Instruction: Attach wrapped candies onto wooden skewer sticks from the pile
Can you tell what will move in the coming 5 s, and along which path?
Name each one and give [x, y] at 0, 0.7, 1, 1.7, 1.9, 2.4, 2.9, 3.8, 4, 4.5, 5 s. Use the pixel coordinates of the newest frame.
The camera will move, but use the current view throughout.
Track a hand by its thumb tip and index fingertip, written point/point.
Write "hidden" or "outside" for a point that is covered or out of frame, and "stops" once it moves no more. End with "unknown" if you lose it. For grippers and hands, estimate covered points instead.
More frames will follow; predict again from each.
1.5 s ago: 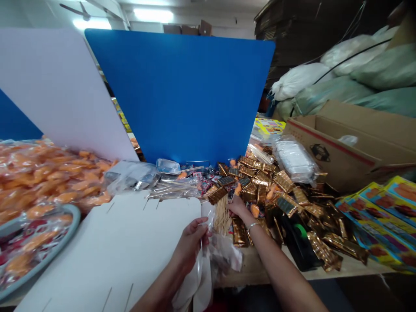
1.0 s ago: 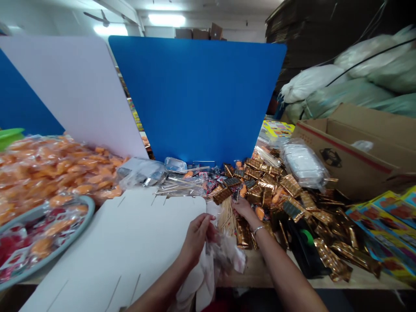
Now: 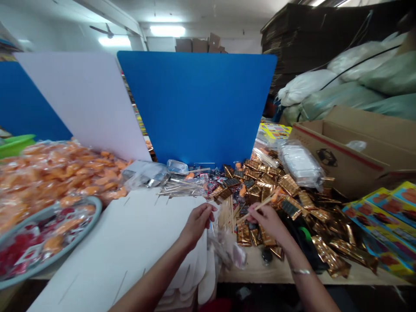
bunch of wooden skewers: [255, 209] [285, 197] [277, 199] [275, 198] [278, 201] [255, 202] [219, 197] [210, 237] [212, 239] [212, 245] [206, 259]
narrow clear plastic sleeve: [212, 227] [213, 229] [215, 230] [215, 232] [216, 231] [227, 236] [209, 238] [207, 239] [209, 241] [210, 248] [204, 265]
left hand: [213, 206]/[216, 212] [212, 208]/[217, 207] [216, 210]/[221, 207] [216, 211]/[221, 208] [216, 211]/[222, 208] [230, 217]/[236, 215] [214, 214]/[214, 217] [219, 210]/[218, 203] [222, 213]/[222, 204] [218, 204]/[222, 208] [224, 217]/[229, 220]
right hand: [245, 211]/[246, 215] [270, 199]/[264, 198] [267, 198]/[263, 197] [267, 198]/[263, 199] [266, 201]/[263, 202] [241, 209]/[238, 210] [272, 181]/[268, 179] [225, 210]/[225, 192] [225, 206]/[221, 205] [228, 205]/[225, 206] [225, 212]/[220, 215]

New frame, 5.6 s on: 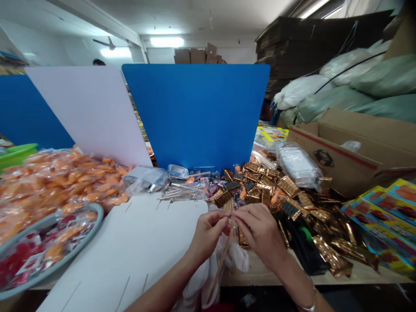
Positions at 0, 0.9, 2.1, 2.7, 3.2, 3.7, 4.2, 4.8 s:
bunch of wooden skewers: [221, 262] [227, 255] hidden hidden hidden hidden hidden hidden
narrow clear plastic sleeve: [221, 262] [229, 253] [185, 193] [186, 194] [186, 194] hidden hidden hidden
bunch of wooden skewers: hidden hidden hidden hidden hidden [232, 214] [242, 207] [259, 225]
left hand: [231, 219]/[233, 220] [232, 230]/[231, 231] [193, 190]/[193, 191] [227, 229]/[224, 237] [224, 228]/[229, 228] [223, 231]/[229, 231] [222, 228]/[228, 228] [222, 227]/[228, 228]
right hand: [236, 218]/[231, 216] [238, 232]/[228, 230] [234, 217]/[232, 226] [236, 234]/[234, 236] [233, 228]/[231, 226] [229, 205]/[231, 209] [241, 204]/[243, 209] [255, 226]/[255, 225]

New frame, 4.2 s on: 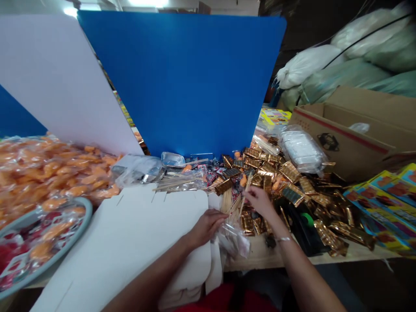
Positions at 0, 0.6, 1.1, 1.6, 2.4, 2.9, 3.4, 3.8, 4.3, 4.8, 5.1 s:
bunch of wooden skewers: [244, 197] [266, 218] [261, 215] [254, 223] [287, 219] [239, 232] [228, 229] [229, 230] [220, 228] [221, 237] [220, 244]
narrow clear plastic sleeve: [228, 231] [230, 232] [230, 232] [228, 232] [242, 238] [227, 248] [220, 250] [223, 249] [215, 248] [216, 255] [217, 256]
single wooden skewer: hidden hidden hidden hidden hidden hidden hidden hidden [277, 197] [265, 196] [260, 199]
left hand: [224, 220]/[230, 218] [225, 220]/[231, 219] [225, 220]/[232, 220] [225, 218]/[229, 224] [247, 239]/[251, 235] [256, 241]/[251, 241] [247, 223]/[248, 224] [244, 220]/[248, 226] [238, 220]/[236, 215] [239, 226]/[237, 218] [241, 227]/[239, 219]
right hand: [244, 194]/[246, 199] [262, 219]/[261, 217] [259, 216]/[257, 214] [245, 222]/[243, 225] [277, 224]/[274, 224] [261, 214]/[248, 204] [245, 211]/[242, 211] [240, 211]/[241, 217] [323, 182]/[321, 186] [306, 174]/[301, 179] [294, 172]/[292, 175]

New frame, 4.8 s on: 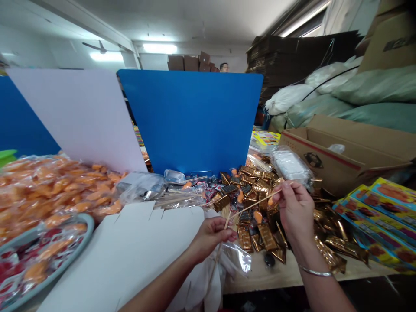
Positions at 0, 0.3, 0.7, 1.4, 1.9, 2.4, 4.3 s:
bunch of wooden skewers: [220, 244] [219, 250] [220, 242] [228, 254] [228, 263] [233, 266] hidden
narrow clear plastic sleeve: [215, 262] [216, 262] [218, 254] [228, 256] [228, 263] [233, 266] hidden
left hand: [236, 232]/[234, 227] [237, 233]/[236, 228] [236, 225]/[237, 226] [237, 226]/[237, 227] [234, 229]/[235, 240] [247, 241]/[244, 247] [224, 218]/[228, 212]
right hand: [284, 184]/[283, 188] [276, 183]/[276, 186] [243, 218]/[238, 206] [235, 217]/[232, 208] [232, 225]/[231, 228] [245, 224]/[244, 228] [226, 210]/[229, 211]

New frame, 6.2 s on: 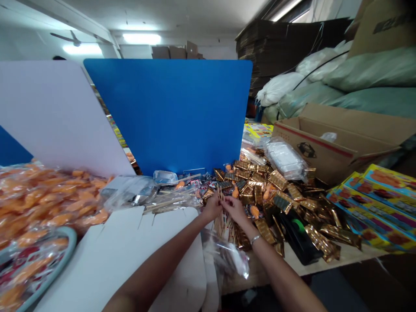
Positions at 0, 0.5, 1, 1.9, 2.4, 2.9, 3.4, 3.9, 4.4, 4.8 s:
bunch of wooden skewers: [222, 208] [233, 210] [246, 216] hidden hidden hidden [294, 236] [266, 220] [250, 224] [260, 217]
narrow clear plastic sleeve: hidden hidden [225, 246] hidden hidden [224, 242] [224, 242] [227, 243] [227, 240] [229, 235]
right hand: [223, 201]/[222, 201] [231, 204]/[230, 204] [253, 203]/[250, 206] [235, 231]/[235, 233] unknown

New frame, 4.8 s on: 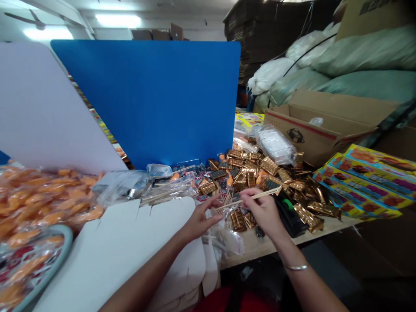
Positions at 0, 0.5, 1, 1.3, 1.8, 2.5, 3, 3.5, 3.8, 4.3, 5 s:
bunch of wooden skewers: [250, 198] [246, 201] [225, 221] [226, 236] [227, 243] [229, 254] [232, 258] [176, 185] [170, 192] hidden hidden
narrow clear plastic sleeve: [222, 217] [233, 216] [223, 235] [227, 243] [229, 245] [232, 255] [234, 258] [176, 185] [170, 192] stops
left hand: [222, 216]/[222, 196] [238, 218]/[237, 228] [235, 211]/[237, 228] [235, 210]/[241, 220] [237, 217]/[239, 228] [248, 230]/[245, 230] [250, 231]/[249, 234] [193, 189]/[192, 193] [176, 193]/[178, 195] [223, 221]/[218, 222] [225, 223]/[221, 222]
right hand: [243, 195]/[240, 196] [258, 189]/[261, 170] [240, 216]/[231, 199] [239, 209]/[234, 202] [239, 213]/[234, 216] [248, 221]/[242, 222] [249, 234]/[247, 226] [255, 225]/[260, 229] [261, 231]/[264, 238] [253, 218]/[248, 217] [236, 231]/[233, 221]

